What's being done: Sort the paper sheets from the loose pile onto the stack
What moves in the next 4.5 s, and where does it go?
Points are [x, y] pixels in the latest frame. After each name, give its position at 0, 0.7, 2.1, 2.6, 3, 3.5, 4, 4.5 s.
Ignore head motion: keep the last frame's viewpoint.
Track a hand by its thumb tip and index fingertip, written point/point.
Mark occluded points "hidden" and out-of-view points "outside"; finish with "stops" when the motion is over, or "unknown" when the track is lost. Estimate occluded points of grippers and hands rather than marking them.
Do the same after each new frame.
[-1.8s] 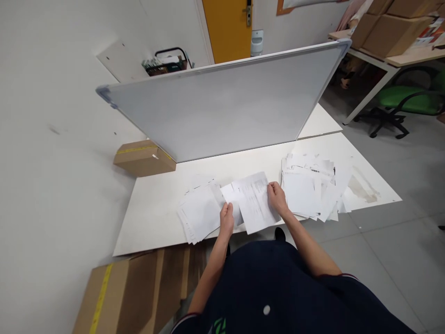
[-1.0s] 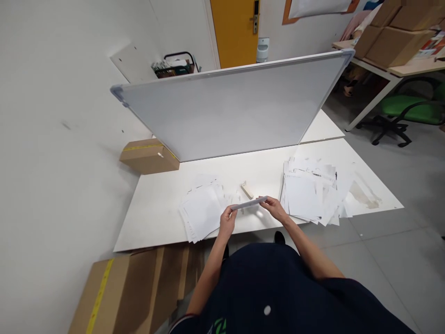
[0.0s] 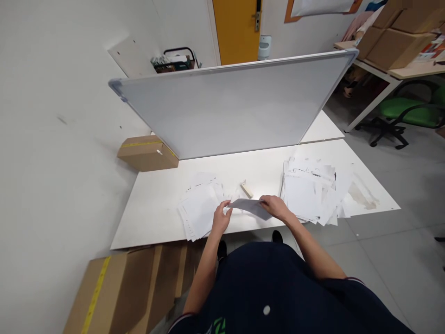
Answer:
printed paper sheets: [250, 207] [248, 206] [272, 209] [268, 204] [270, 204] [223, 204] [202, 211] [203, 209]
white paper sheet: [302, 196] [302, 196] [302, 196] [302, 196] [302, 196] [302, 196] [300, 191] [266, 200]
left hand: [231, 208]/[231, 202] [238, 208]/[239, 203] [240, 210]/[239, 203] [243, 206]/[249, 195] [246, 206]/[248, 195] [216, 211]/[216, 212] [194, 219]/[180, 217] [235, 206]/[236, 203]
right hand: [262, 203]/[260, 204] [264, 205]/[258, 204] [280, 206]/[281, 211] [275, 199]/[277, 204] [278, 198]/[279, 201] [272, 199]/[271, 201] [290, 200]/[292, 200] [277, 193]/[279, 196]

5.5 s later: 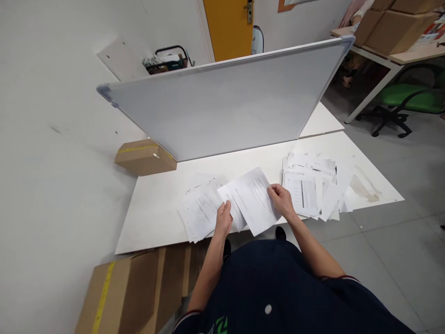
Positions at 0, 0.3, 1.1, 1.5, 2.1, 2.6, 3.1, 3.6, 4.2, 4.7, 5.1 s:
printed paper sheet: [254, 199] [244, 205] [248, 203] [246, 204] [246, 209] [266, 210] [269, 203] [268, 201] [258, 199] [200, 214] [202, 210]
paper sheet with printed table: [302, 195] [302, 195] [302, 195] [302, 195] [302, 195] [302, 195] [302, 195] [302, 195] [302, 195] [302, 195] [296, 188]
left hand: [230, 200]/[233, 205] [230, 202]/[234, 203] [239, 206]/[239, 203] [235, 203]/[236, 201] [237, 211]/[240, 205] [242, 207]/[243, 204] [244, 205]/[246, 199] [244, 205]/[250, 195] [248, 204]/[249, 204] [192, 222]/[187, 221] [198, 222]/[184, 218]
right hand: [269, 189]/[268, 192] [260, 194]/[259, 193] [258, 203]/[255, 202] [257, 204]/[255, 202] [264, 207]/[261, 208] [272, 201]/[271, 202] [277, 201]/[276, 202] [274, 197]/[273, 199] [269, 196]/[268, 197] [286, 196]/[293, 192] [289, 201]/[290, 201]

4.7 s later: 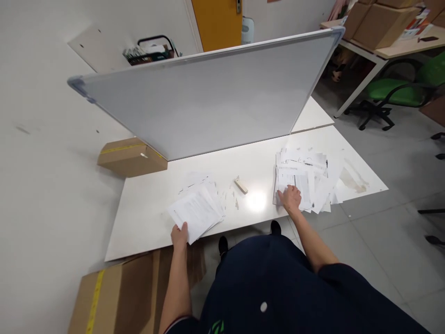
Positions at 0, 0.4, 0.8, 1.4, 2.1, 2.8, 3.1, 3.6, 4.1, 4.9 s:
paper sheet with printed table: [293, 186] [290, 183] [286, 184] [248, 206] [236, 207] [234, 207] [227, 208] hidden hidden hidden
blank white paper sheet: hidden hidden hidden [295, 189] [294, 186] [272, 180] [250, 194] [238, 202] [242, 203] [255, 198]
left hand: [186, 222]/[182, 221] [193, 223]/[178, 219] [216, 212]/[206, 202] [235, 202]/[241, 200] [232, 206]/[231, 202] [228, 204]/[229, 202] [226, 201]/[232, 200] [231, 204]/[234, 200] [237, 208]/[236, 206] [242, 206]/[242, 204]
right hand: [280, 191]/[287, 187] [283, 196]/[284, 197] [285, 195]/[284, 198] [262, 196]/[264, 200] [280, 191]/[286, 188] [280, 184]/[278, 186] [266, 183]/[266, 189] [252, 193]/[250, 187] [252, 200]/[249, 198] [266, 192]/[269, 195]

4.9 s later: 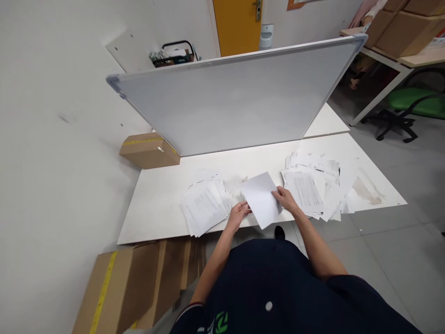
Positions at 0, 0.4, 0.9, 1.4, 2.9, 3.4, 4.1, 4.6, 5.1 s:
blank white paper sheet: [262, 199] [278, 207] [273, 202] [271, 200] [209, 202] [207, 205] stops
printed paper sheet: [304, 190] [304, 190] [304, 190] [304, 190] [298, 186] [275, 186] [247, 200] [244, 198] [235, 196]
white paper sheet: hidden hidden hidden hidden hidden [303, 188] [299, 186] [279, 185] [254, 199]
left hand: [248, 205]/[248, 203] [247, 210]/[249, 207] [250, 201]/[251, 190] [251, 200]/[252, 192] [216, 212]/[208, 204] [242, 208]/[235, 200] [242, 202]/[243, 200] [238, 199]/[238, 198] [240, 197]/[244, 197]
right hand: [273, 193]/[277, 197] [285, 201]/[289, 204] [280, 196]/[281, 198] [277, 195]/[279, 197] [292, 196]/[290, 197] [281, 191]/[279, 194] [286, 194]/[293, 189] [291, 183]/[288, 184] [267, 187]/[266, 192]

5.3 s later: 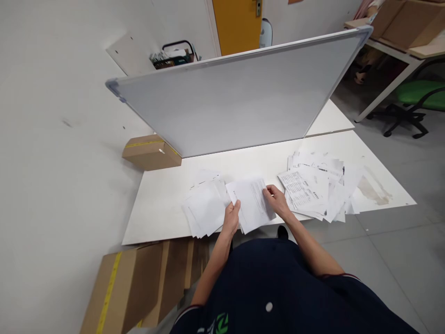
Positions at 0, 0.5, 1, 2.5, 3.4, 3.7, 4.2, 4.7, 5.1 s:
white paper sheet: [251, 204] [251, 200] [252, 204] [261, 206] [270, 201] [273, 200] [273, 200] [239, 201] [209, 205]
left hand: [241, 200]/[244, 198] [242, 206]/[241, 205] [242, 207]/[242, 206] [246, 207]/[247, 205] [248, 202]/[249, 194] [249, 199]/[251, 190] [250, 201]/[252, 192] [232, 208]/[233, 206] [200, 216]/[193, 215]
right hand: [265, 190]/[264, 189] [263, 198]/[261, 198] [263, 202]/[262, 203] [274, 200]/[272, 199] unknown

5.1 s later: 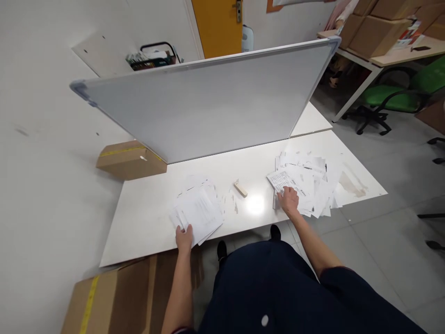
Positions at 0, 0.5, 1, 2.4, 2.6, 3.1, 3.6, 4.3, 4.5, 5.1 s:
paper sheet with printed table: [284, 184] [285, 183] [249, 201] [237, 209] [234, 209] [226, 205] hidden hidden hidden hidden
printed sheet with dark edges: hidden hidden [292, 189] [275, 184] [262, 186] [245, 205] [240, 203] [247, 204] [244, 204] [243, 200]
left hand: [190, 225]/[183, 224] [202, 224]/[192, 218] [239, 211]/[238, 206] [232, 209]/[232, 206] [230, 207]/[231, 205] [232, 204]/[235, 202] [232, 208]/[232, 210] [239, 212]/[239, 208] [238, 210]/[238, 211] [234, 207]/[233, 204]
right hand: [279, 193]/[283, 189] [280, 190]/[282, 190] [263, 202]/[263, 207] [281, 184]/[279, 187] [280, 181]/[278, 186] [258, 191]/[260, 198] [254, 199]/[250, 194] [255, 202]/[253, 202] [254, 202]/[254, 202] [256, 196]/[253, 197]

